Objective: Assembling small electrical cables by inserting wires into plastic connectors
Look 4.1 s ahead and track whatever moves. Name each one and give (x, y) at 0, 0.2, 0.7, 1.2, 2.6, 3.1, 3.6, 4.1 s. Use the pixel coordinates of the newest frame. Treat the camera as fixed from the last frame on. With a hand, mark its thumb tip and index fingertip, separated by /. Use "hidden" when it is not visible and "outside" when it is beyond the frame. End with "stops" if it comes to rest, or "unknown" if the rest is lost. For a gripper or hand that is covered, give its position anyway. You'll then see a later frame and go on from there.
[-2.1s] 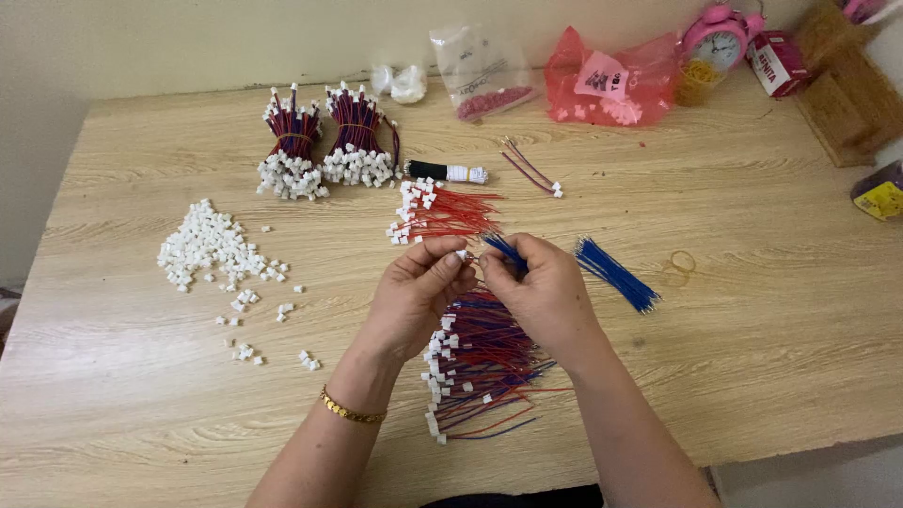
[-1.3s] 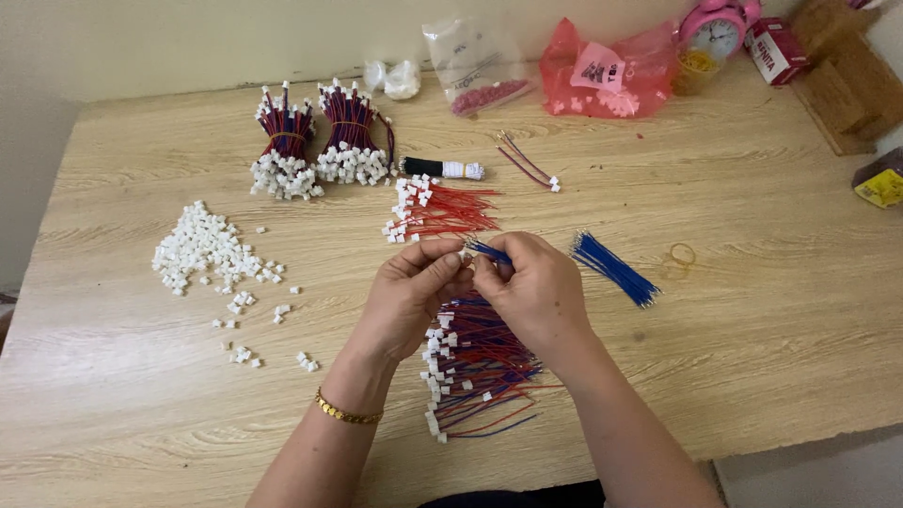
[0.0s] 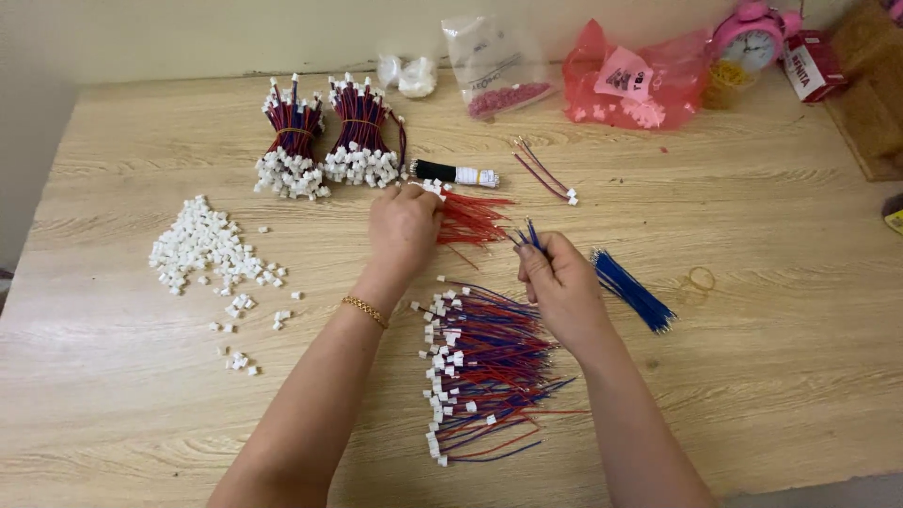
small bunch of blue wires: (533, 241) (530, 247) (537, 263) (514, 289) (513, 290) (576, 254) (593, 253) (660, 252)
red wire with white connector: hidden hidden (451, 204) (473, 288) (483, 284) (506, 299) (519, 307) (544, 303)
left hand: (440, 214)/(438, 207) (438, 221)/(438, 210) (427, 216)/(431, 208) (459, 284)/(474, 271) (466, 285)/(475, 274) (463, 297)/(470, 284) (496, 322)/(495, 297) (494, 319)/(507, 314)
right hand: (529, 244)/(521, 261) (515, 250)/(512, 254) (515, 262)/(513, 262) (489, 294)/(495, 291) (492, 292)/(495, 299) (564, 250)/(548, 256) (586, 242)/(568, 247) (662, 236)/(640, 231)

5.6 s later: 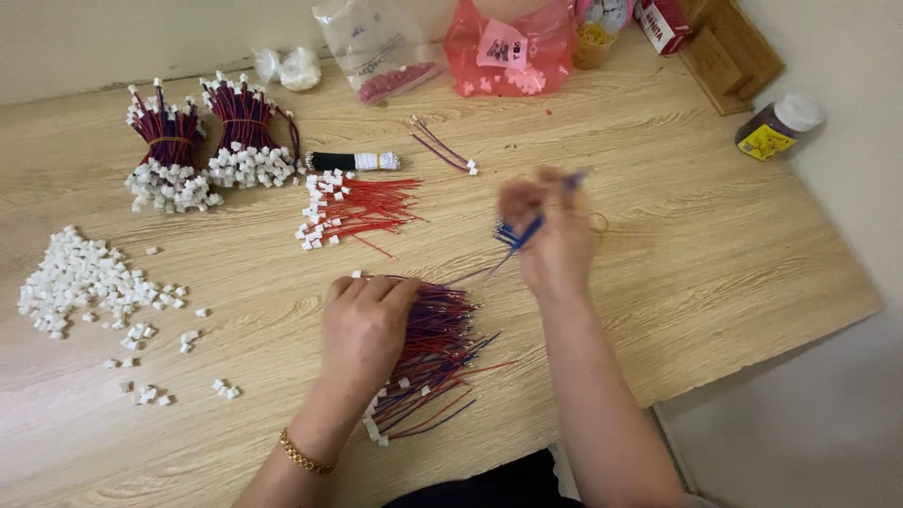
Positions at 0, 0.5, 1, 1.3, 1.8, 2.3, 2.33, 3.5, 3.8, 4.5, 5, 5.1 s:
small bunch of blue wires: (536, 223) (513, 259) (482, 279) (465, 233) (422, 252) (433, 244) (431, 238) (403, 224) (395, 239) (426, 248) (422, 249) (419, 251)
red wire with white connector: hidden hidden hidden hidden hidden hidden hidden (336, 215) (362, 240) (382, 255) stops
left hand: (411, 292)/(419, 287) (428, 309)/(423, 279) (477, 297)/(491, 301) (453, 293)/(467, 303) (296, 205)/(342, 174) (295, 241)/(293, 225) (295, 238)/(291, 224) (333, 222)/(323, 216) (355, 247)/(360, 229) (371, 257)/(380, 245) (362, 256)/(372, 240) (361, 255)/(373, 240)
right hand: (560, 179)/(545, 171) (538, 223)/(525, 216) (546, 187)/(516, 179) (464, 232)/(446, 221) (438, 256)/(423, 255) (434, 244)/(420, 238) (432, 243)/(421, 241) (392, 231)/(392, 235) (382, 252)/(379, 252) (391, 261)/(394, 253) (394, 263)/(401, 258) (398, 260)/(403, 253)

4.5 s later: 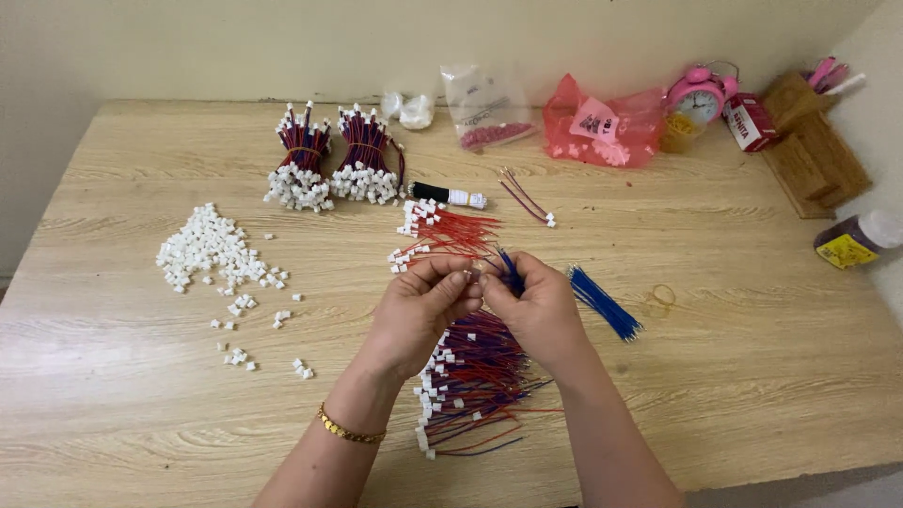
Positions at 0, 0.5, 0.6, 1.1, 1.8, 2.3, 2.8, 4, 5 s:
red wire with white connector: hidden hidden hidden hidden hidden hidden hidden (390, 230) (465, 270)
left hand: (461, 273)/(469, 265) (453, 270)/(463, 259) (453, 269)/(464, 260) (459, 271)/(468, 263) (451, 278)/(459, 272) (456, 279)/(464, 270) (459, 286)/(466, 280) (376, 240)/(377, 230) (460, 277)/(460, 261)
right hand: (479, 280)/(483, 274) (482, 282)/(489, 279) (486, 280)/(492, 275) (480, 282)/(486, 279) (476, 288)/(477, 286) (475, 288)/(477, 291) (469, 287)/(469, 289) (488, 272)/(494, 265) (491, 272)/(492, 271)

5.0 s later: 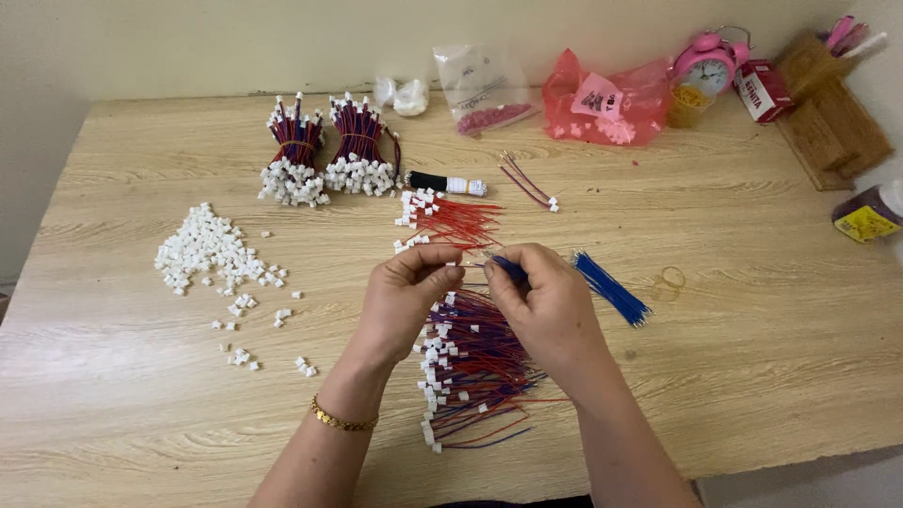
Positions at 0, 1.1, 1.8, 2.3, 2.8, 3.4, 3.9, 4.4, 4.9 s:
small bunch of blue wires: (509, 268) (490, 275) (541, 244) (499, 261) (500, 259) (511, 263) (508, 273) (504, 265) (498, 265)
red wire with white connector: hidden hidden hidden hidden (408, 239) (397, 219) (472, 260) (462, 259) (461, 265)
left hand: (460, 271)/(460, 254) (460, 279)/(469, 265) (405, 270)/(400, 260) (404, 245)/(397, 242) (398, 244)/(393, 236) (389, 227)/(392, 221) (467, 265)/(469, 256) (449, 254)/(463, 248) (449, 257)/(465, 254)
right hand: (490, 266)/(492, 264) (477, 279)/(479, 270) (530, 246)/(524, 249) (493, 262)/(487, 263) (485, 260)/(482, 261) (485, 264)/(485, 261) (482, 269)/(479, 266) stops

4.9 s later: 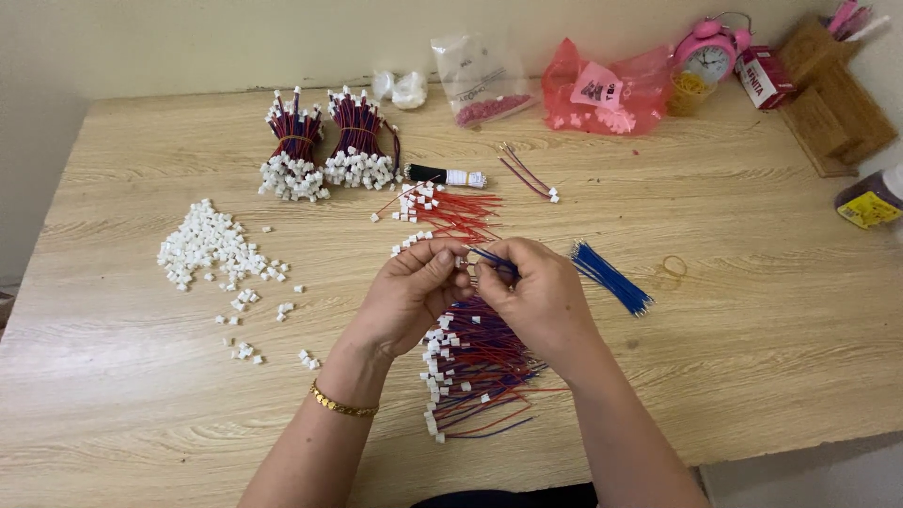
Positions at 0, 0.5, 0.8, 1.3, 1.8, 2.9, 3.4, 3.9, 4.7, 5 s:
small bunch of blue wires: (498, 262) (492, 264) (528, 231) (497, 241) (499, 263) (506, 262) (496, 274) (528, 236) (508, 250) (506, 248)
red wire with white connector: (461, 262) (466, 258) (432, 274) hidden hidden hidden hidden hidden hidden hidden
red wire with white connector: (392, 200) (392, 200) (392, 200) (380, 202) (472, 258) (466, 257) (471, 276) hidden hidden hidden
left hand: (449, 254)/(465, 251) (461, 259)/(472, 259) (427, 263)/(433, 254) (377, 220)/(373, 217) (467, 260)/(469, 248) (455, 259)/(462, 245) (465, 279)/(471, 266) (428, 240)/(425, 231) (443, 218)/(439, 212) (448, 235)/(453, 226)
right hand: (476, 266)/(485, 264) (474, 268)/(479, 265) (515, 238)/(502, 234) (492, 252)/(489, 248) (484, 267)/(482, 264) (483, 264)/(483, 263) (481, 279)/(484, 282) (529, 241)/(519, 250) (505, 258)/(499, 257) (500, 255)/(501, 252)

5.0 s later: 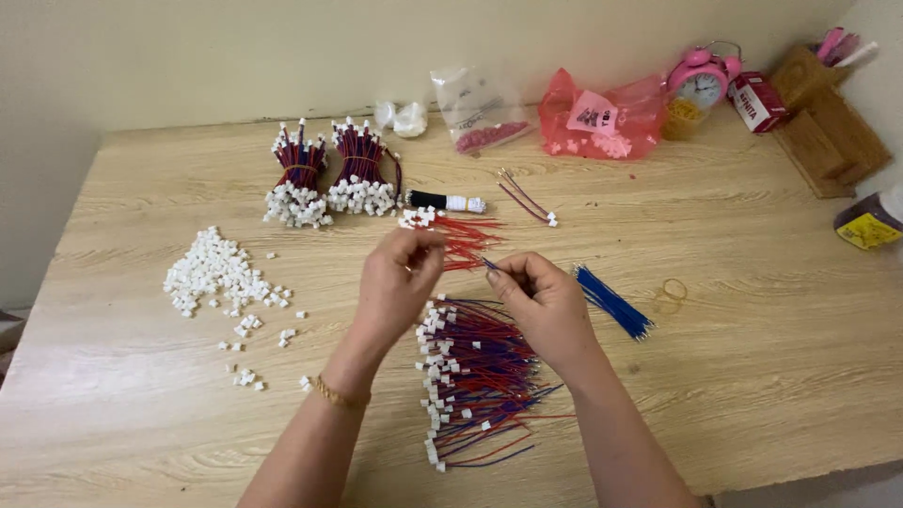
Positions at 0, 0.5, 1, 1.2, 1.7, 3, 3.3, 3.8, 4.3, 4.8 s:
small bunch of blue wires: (498, 270) (502, 278) (505, 280) (503, 281) (502, 285) (492, 292) (518, 258) (497, 261) stops
red wire with white connector: (449, 250) (475, 281) (466, 277) (466, 277) (467, 279) (470, 289) stops
left hand: (443, 256)/(447, 249) (467, 280)/(475, 275) (453, 270)/(470, 267) (453, 269)/(469, 268) (454, 269)/(471, 270) (468, 286)/(477, 285) (433, 254)/(433, 247) (443, 216)/(440, 207) (432, 228)/(430, 218) (431, 228)/(428, 223)
right hand: (492, 276)/(493, 274) (487, 287)/(487, 283) (487, 286)/(488, 287) (483, 288)/(484, 292) (489, 287)/(491, 293) (478, 292)/(476, 301) (509, 262)/(499, 272) (502, 269)/(499, 273) stops

